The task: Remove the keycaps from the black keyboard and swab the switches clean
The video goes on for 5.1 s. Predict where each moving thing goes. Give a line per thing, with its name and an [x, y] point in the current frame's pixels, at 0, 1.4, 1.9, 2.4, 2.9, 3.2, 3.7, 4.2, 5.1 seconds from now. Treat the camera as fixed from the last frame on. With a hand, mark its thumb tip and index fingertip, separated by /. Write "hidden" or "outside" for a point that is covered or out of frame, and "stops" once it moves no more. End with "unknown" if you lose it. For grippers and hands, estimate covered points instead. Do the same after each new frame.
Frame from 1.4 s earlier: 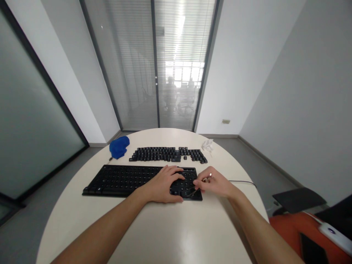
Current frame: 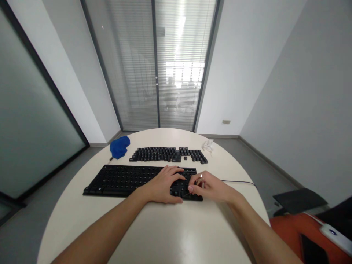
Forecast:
wire keycap puller: [195, 183] [198, 177] [196, 173] [196, 177] [194, 173] [194, 171] [195, 172] [192, 176] [191, 174]
wide black keycap: [187, 194] [188, 191] [182, 178] [180, 171] stops
left hand: [182, 205]/[186, 181] [184, 196]/[187, 181] [182, 184]/[184, 176] [179, 176]/[180, 170] [178, 175]/[180, 172] [179, 176]/[179, 171] [180, 177]/[177, 175] [175, 168]/[177, 166] [177, 170]/[177, 167]
right hand: [187, 190]/[191, 194] [190, 180]/[190, 184] [189, 175]/[185, 173] [188, 177]/[183, 166] [186, 175]/[183, 169] [185, 174]/[184, 170] [185, 176]/[183, 174] [183, 179]/[182, 178] [184, 178]/[180, 168]

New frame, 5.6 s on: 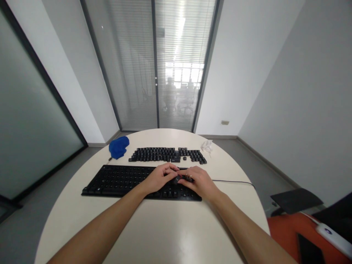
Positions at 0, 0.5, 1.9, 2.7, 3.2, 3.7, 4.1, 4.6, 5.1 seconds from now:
wire keycap puller: [188, 177] [209, 162] [205, 165] [174, 180] [179, 182] [181, 178] [182, 175] [185, 169] [185, 168]
wide black keycap: [178, 177] [199, 161] [197, 161] stops
small black keycap: hidden hidden hidden [173, 194] [173, 194] [173, 194] [177, 190] [176, 176] [176, 177]
left hand: [178, 174]/[179, 172] [176, 170]/[179, 170] [171, 175]/[173, 169] [167, 184]/[173, 175] [166, 183]/[174, 175] [169, 186]/[175, 175] [171, 191]/[176, 175] [173, 182]/[175, 176] [174, 180]/[175, 175]
right hand: [178, 182]/[176, 175] [200, 162]/[202, 160] [196, 162]/[196, 164] [167, 186]/[171, 191] [173, 192]/[169, 192] unknown

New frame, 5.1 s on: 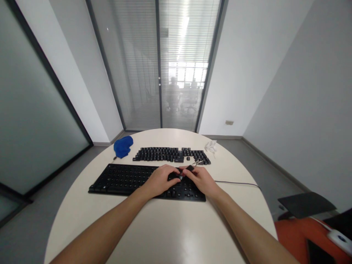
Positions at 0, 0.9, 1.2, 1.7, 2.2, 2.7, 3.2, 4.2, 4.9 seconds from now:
wire keycap puller: [190, 169] [194, 169] [190, 175] [200, 166] [196, 163] [196, 162] [195, 161] [178, 180] [181, 177]
small black keycap: [180, 177] [180, 174] [179, 176] [189, 164] [191, 161] stops
left hand: [179, 180]/[180, 175] [180, 180]/[180, 176] [179, 181]/[178, 177] [178, 178]/[179, 174] [176, 179]/[179, 174] [176, 179]/[179, 174] [176, 179]/[180, 174] [168, 203]/[174, 172] [169, 204]/[174, 172]
right hand: [183, 170]/[180, 175] [186, 170]/[184, 171] [182, 179]/[179, 176] [192, 166]/[189, 163] [193, 162]/[192, 160] [194, 162]/[194, 162] [195, 162]/[195, 160] [171, 183]/[174, 184] [174, 178]/[176, 188]

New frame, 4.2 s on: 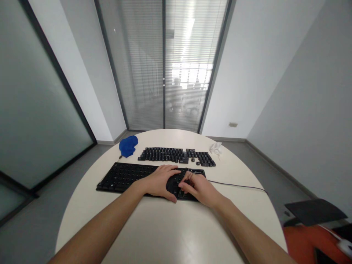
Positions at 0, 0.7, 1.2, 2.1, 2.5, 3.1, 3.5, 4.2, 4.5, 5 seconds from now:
wire keycap puller: [186, 182] [189, 178] [197, 170] [197, 170] [199, 170] [197, 175] [198, 174] [199, 160] stops
small black keycap: [181, 195] [182, 194] [186, 179] [187, 177] [183, 176] [183, 175] [185, 172] [193, 161] stops
left hand: [176, 204]/[181, 173] [177, 205]/[182, 173] [184, 185]/[185, 177] [186, 185]/[186, 182] [183, 179]/[184, 177] [183, 176]/[182, 174] [182, 177]/[183, 171] [181, 180]/[184, 174] stops
right hand: [179, 184]/[182, 185] [182, 179]/[184, 190] [189, 170]/[188, 177] [189, 170]/[186, 172] [192, 167]/[193, 174] [187, 177]/[185, 172] [188, 174]/[186, 170] [196, 164]/[195, 161] stops

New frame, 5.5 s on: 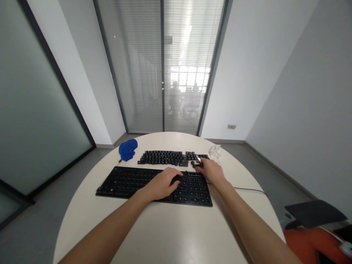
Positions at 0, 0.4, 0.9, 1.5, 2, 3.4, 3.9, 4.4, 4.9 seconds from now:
black keyboard: [154, 186] [155, 185] [162, 187] stops
wire keycap puller: [201, 163] [211, 159] [193, 183] [188, 187] [189, 184] [187, 182] [193, 172] stops
small black keycap: hidden hidden [185, 199] [185, 199] [185, 199] [185, 199] [185, 184] [184, 181] [184, 180]
left hand: [178, 183]/[183, 176] [176, 204]/[179, 176] [180, 210]/[185, 177] [180, 210]/[185, 178] [182, 208]/[185, 178] [182, 205]/[186, 179] [183, 192]/[185, 177] [184, 187]/[184, 182] [183, 183]/[183, 181]
right hand: [198, 166]/[199, 164] [207, 156]/[205, 163] [186, 182]/[187, 186] [179, 193]/[179, 195] [182, 189]/[185, 194] [183, 188]/[185, 192] [187, 176]/[187, 180] [187, 175]/[183, 176] [186, 174]/[183, 173]

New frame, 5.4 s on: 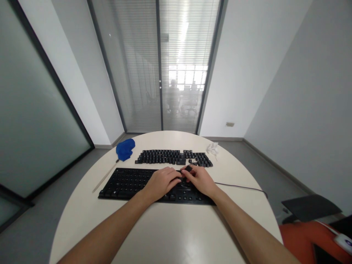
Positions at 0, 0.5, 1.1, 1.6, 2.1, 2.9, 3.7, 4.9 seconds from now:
wire keycap puller: [188, 169] [188, 172] [191, 170] [190, 175] [188, 174] [187, 173] [188, 170] [190, 159]
small black keycap: [180, 179] [178, 176] [178, 177] [179, 178] [180, 179] [178, 174] [179, 172] [187, 164]
left hand: [180, 180]/[181, 179] [178, 179]/[179, 172] [177, 180]/[178, 178] [178, 182]/[180, 177] [180, 184]/[182, 180] [178, 174]/[177, 175] [178, 173]/[178, 169] [177, 180]/[180, 172]
right hand: [182, 171]/[181, 172] [182, 174]/[182, 175] [186, 173]/[187, 176] [187, 181]/[193, 182] [184, 179]/[186, 183] [181, 177]/[179, 172] [183, 172]/[182, 169] [190, 165]/[190, 165]

